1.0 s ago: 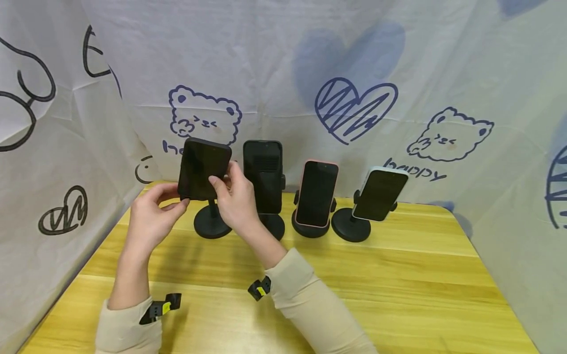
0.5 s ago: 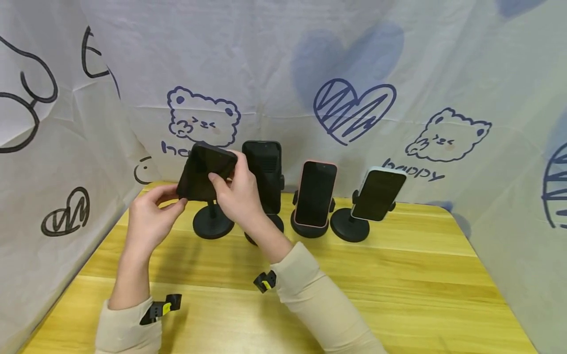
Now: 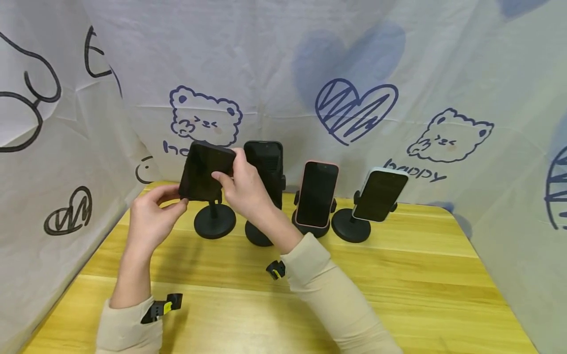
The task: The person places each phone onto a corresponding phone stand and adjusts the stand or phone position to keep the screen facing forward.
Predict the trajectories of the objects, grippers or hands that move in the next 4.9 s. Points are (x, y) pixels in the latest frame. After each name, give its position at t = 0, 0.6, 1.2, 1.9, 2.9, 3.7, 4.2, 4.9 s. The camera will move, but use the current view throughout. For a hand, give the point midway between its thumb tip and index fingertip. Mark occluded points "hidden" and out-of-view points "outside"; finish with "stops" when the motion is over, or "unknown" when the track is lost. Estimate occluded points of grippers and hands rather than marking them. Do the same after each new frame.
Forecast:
black smartphone: (206, 171) (204, 172) (198, 172) (191, 176) (188, 177) (189, 174) (189, 177) (186, 180)
right hand: (219, 166) (218, 164) (214, 161) (207, 167) (206, 174) (209, 174) (208, 178) (206, 180)

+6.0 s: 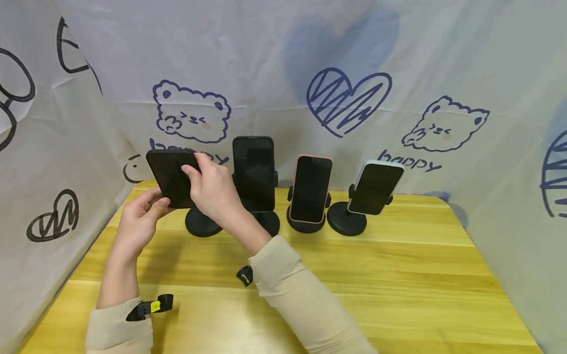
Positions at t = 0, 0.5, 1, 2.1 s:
black smartphone: (175, 179) (173, 182) (179, 190) (179, 193)
right hand: (191, 165) (189, 172) (192, 179) (194, 179)

